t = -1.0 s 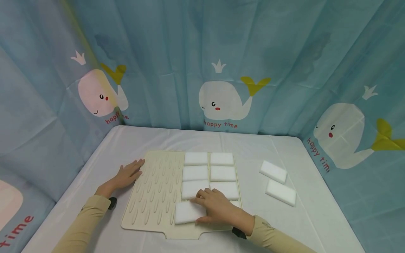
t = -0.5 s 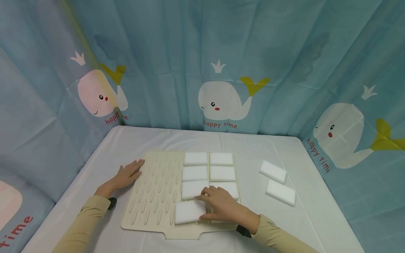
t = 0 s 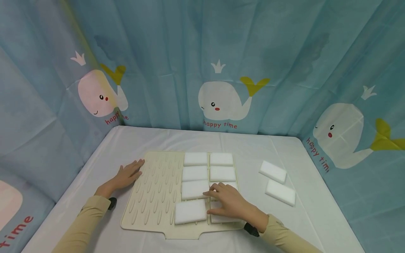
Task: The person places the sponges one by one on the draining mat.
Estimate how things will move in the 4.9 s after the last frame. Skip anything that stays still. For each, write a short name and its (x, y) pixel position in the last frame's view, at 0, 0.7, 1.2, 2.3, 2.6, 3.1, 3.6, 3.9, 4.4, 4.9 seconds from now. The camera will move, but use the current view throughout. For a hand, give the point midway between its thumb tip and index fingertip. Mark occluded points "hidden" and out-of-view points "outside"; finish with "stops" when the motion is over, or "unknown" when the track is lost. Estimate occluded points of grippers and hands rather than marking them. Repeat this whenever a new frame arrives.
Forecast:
white rectangular sponge: (280, 193) (280, 193) (280, 193) (280, 193) (280, 193) (280, 192) (276, 189) (270, 185) (259, 179) (244, 175)
right hand: (201, 206) (220, 194) (240, 189) (271, 191) (276, 192) (279, 194) (276, 191) (271, 187) (259, 182) (245, 176)

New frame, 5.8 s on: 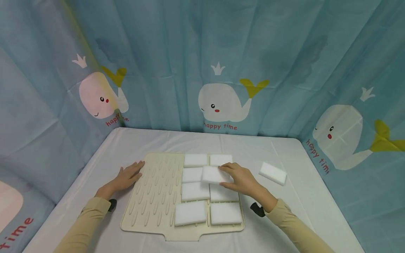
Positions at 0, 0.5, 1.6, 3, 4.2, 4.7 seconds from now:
white rectangular sponge: (216, 175) (204, 176) (176, 175) (164, 179) stops
right hand: (215, 177) (202, 178) (173, 176) (162, 180) (186, 170) (200, 165)

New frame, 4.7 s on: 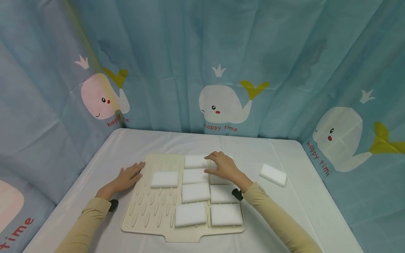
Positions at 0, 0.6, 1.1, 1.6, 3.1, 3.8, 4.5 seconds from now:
white rectangular sponge: (273, 175) (273, 175) (273, 175) (273, 175) (273, 174) (271, 172) (254, 165)
right hand: (200, 166) (214, 166) (225, 167) (236, 167) (272, 177) (275, 174) (256, 168)

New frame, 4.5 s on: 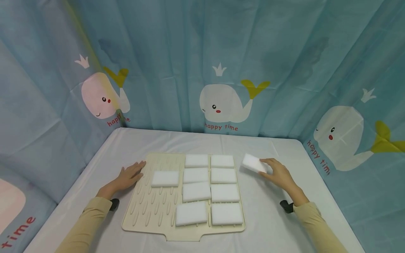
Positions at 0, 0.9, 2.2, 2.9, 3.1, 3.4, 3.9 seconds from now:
white rectangular sponge: (255, 164) (230, 161) (195, 171) (173, 187) (168, 191) (165, 195) (165, 197)
right hand: (257, 167) (232, 164) (194, 173) (174, 187) (168, 192) (165, 197) (164, 198)

